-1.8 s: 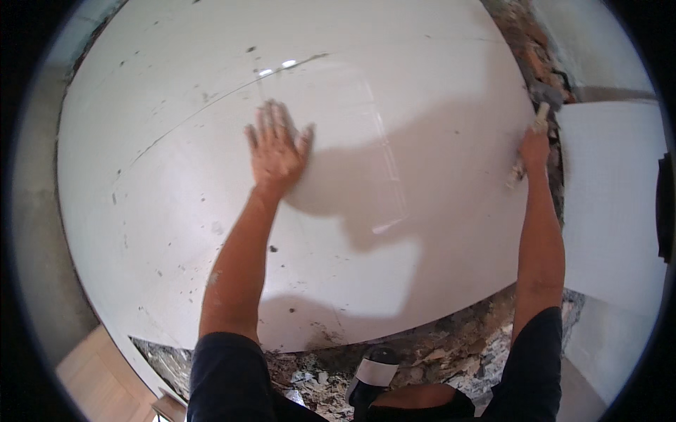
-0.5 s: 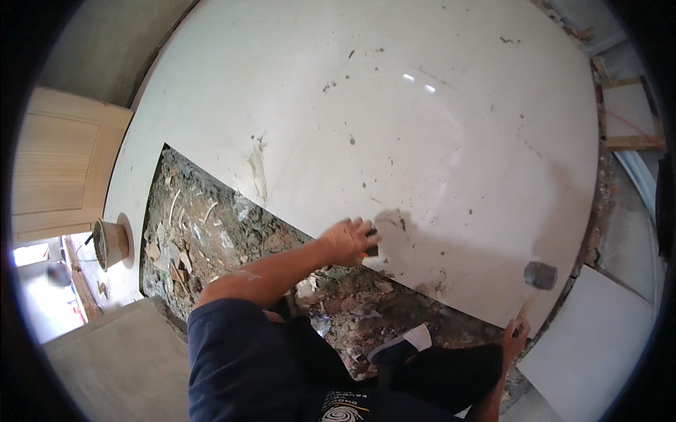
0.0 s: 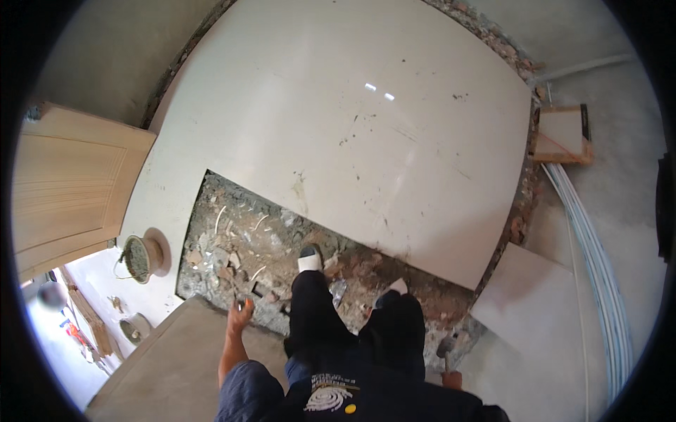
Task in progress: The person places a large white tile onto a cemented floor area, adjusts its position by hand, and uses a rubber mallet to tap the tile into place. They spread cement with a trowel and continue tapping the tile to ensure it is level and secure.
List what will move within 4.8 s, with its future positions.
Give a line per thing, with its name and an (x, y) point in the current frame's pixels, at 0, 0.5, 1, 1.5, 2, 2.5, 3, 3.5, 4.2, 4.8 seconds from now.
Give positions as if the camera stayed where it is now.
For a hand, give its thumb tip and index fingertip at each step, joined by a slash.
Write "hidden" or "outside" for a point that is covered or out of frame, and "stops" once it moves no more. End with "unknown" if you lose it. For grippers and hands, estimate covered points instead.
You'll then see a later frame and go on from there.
rubber mallet with wooden handle: (447, 351) (427, 309) (428, 282) (337, 224) (180, 152) (109, 167) (82, 244) (84, 290) outside (238, 419)
black and orange tape measure: (243, 305) (221, 356) (255, 390) (169, 354) (148, 357) (92, 325) (102, 327) (118, 384) outside outside
left hand: (254, 307)/(247, 302) (230, 343)/(229, 347) (265, 374)/(261, 375) (210, 342)/(216, 347) (191, 340)/(207, 345) (130, 311)/(150, 322) (128, 312)/(145, 308) (127, 366)/(134, 358) (151, 416)/(166, 420) (201, 390)/(202, 382)
right hand: (442, 374)/(448, 378) (425, 339)/(432, 345) (428, 314)/(437, 314) (351, 251)/(367, 254) (191, 158)/(203, 151) (113, 160)/(115, 150) (80, 235)/(80, 225) (80, 284)/(77, 277) outside/(156, 420) (223, 418)/(228, 421)

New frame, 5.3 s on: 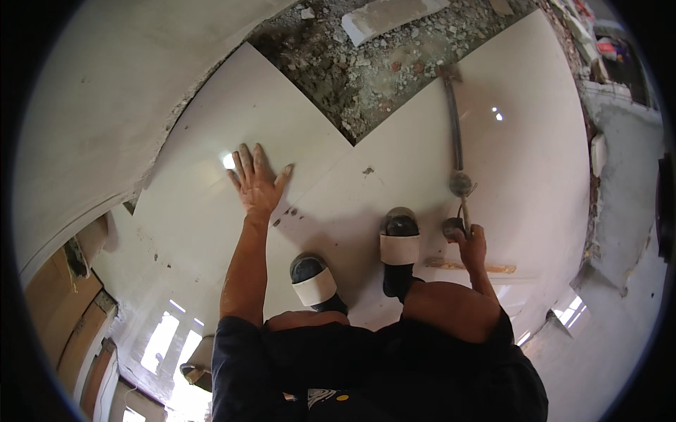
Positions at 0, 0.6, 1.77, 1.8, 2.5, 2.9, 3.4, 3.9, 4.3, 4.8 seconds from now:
rubber mallet with wooden handle: (463, 196) (357, 100) (297, 104) (296, 111) (304, 157) (308, 165) (311, 155) (319, 149) (329, 167) (306, 149)
right hand: (459, 230)/(471, 227) (369, 145)/(379, 131) (370, 169)/(382, 152) (364, 169)/(377, 151) (331, 206)/(343, 204) (330, 209)/(342, 208) (335, 202)/(349, 201) (343, 200)/(357, 200) (332, 203)/(342, 202) (334, 192)/(342, 187)

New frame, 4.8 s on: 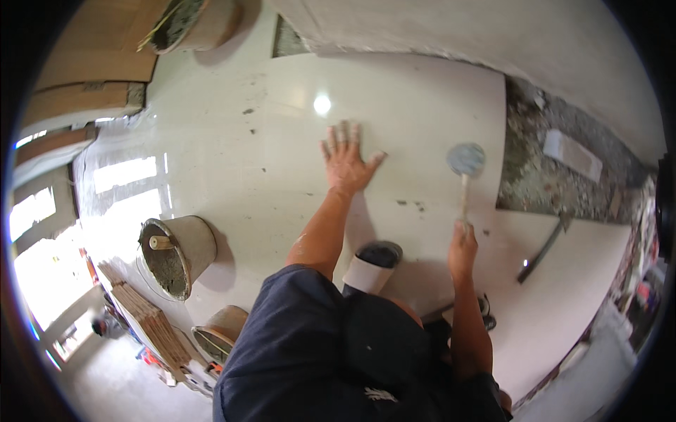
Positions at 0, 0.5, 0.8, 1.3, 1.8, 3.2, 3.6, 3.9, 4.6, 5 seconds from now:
rubber mallet with wooden handle: (466, 177) (448, 156) (416, 126) (367, 90) (341, 89) (317, 95) (334, 96) (309, 99) (313, 123) (313, 113)
right hand: (457, 224)/(459, 225) (439, 191)/(441, 195) (424, 171)/(427, 174) (380, 134)/(390, 141) (358, 133)/(372, 141) (341, 132)/(358, 141) (355, 151)/(367, 154) (339, 151)/(351, 151) (342, 161)/(357, 161) (345, 162)/(357, 161)

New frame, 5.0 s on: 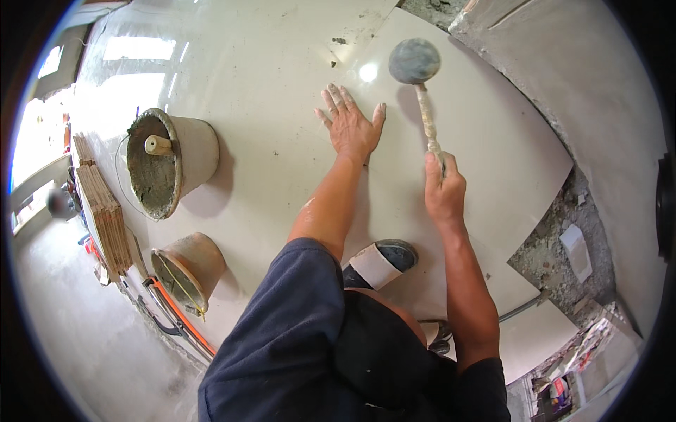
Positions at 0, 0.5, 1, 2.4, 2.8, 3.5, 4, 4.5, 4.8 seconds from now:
rubber mallet with wooden handle: (420, 89) (411, 113) (431, 138) (500, 171) (512, 152) (506, 106) (532, 144) (538, 158) (500, 164)
right hand: (429, 158)/(432, 160) (414, 162)/(420, 166) (426, 186)/(434, 195) (472, 234)/(471, 233) (486, 186)/(486, 187) (486, 167)/(484, 177) (507, 192)/(498, 201) (507, 206)/(500, 216) (472, 219)/(468, 229)

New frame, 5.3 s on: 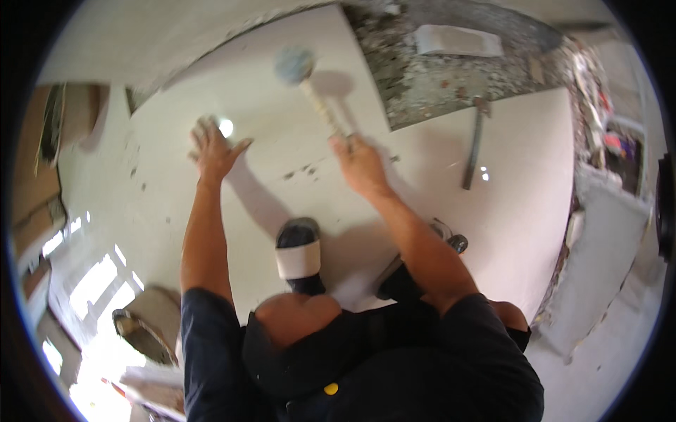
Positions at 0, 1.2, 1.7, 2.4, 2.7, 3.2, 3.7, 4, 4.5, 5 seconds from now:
rubber mallet with wooden handle: (305, 85) (339, 97) (327, 60) (329, 23) (338, 31) (333, 94) (340, 106) (342, 110) (315, 131) (334, 138)
left hand: (252, 145)/(210, 120) (301, 138)/(280, 92) unknown
right hand: (331, 145)/(347, 152) (344, 149)/(356, 156) (337, 102)/(346, 120) (335, 84)/(343, 102) (341, 93)/(349, 113) (345, 160)/(354, 170) (353, 162)/(360, 176) (352, 161)/(361, 174) (332, 180)/(346, 187) (330, 183)/(335, 180)

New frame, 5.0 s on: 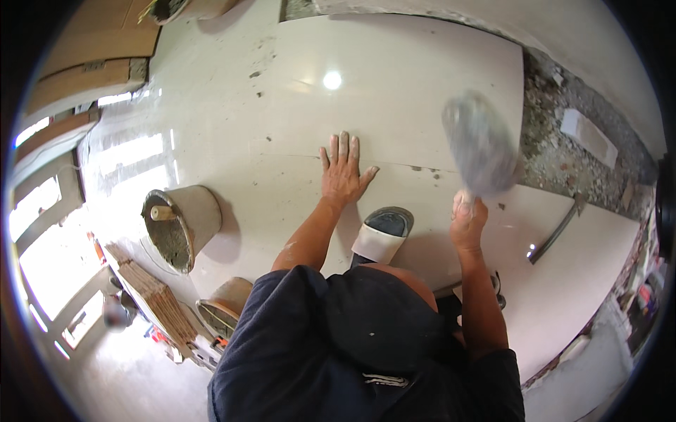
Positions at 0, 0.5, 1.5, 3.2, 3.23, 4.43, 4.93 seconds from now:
rubber mallet with wooden handle: (477, 164) (441, 110) (481, 79) (417, 6) (440, 7) (453, 119) (576, 150)
right hand: (456, 199)/(455, 197) (478, 150)/(497, 159) (492, 123)/(500, 124) (442, 88)/(445, 95) (444, 95)/(446, 101) (474, 168)/(484, 165) (529, 182)/(523, 185)

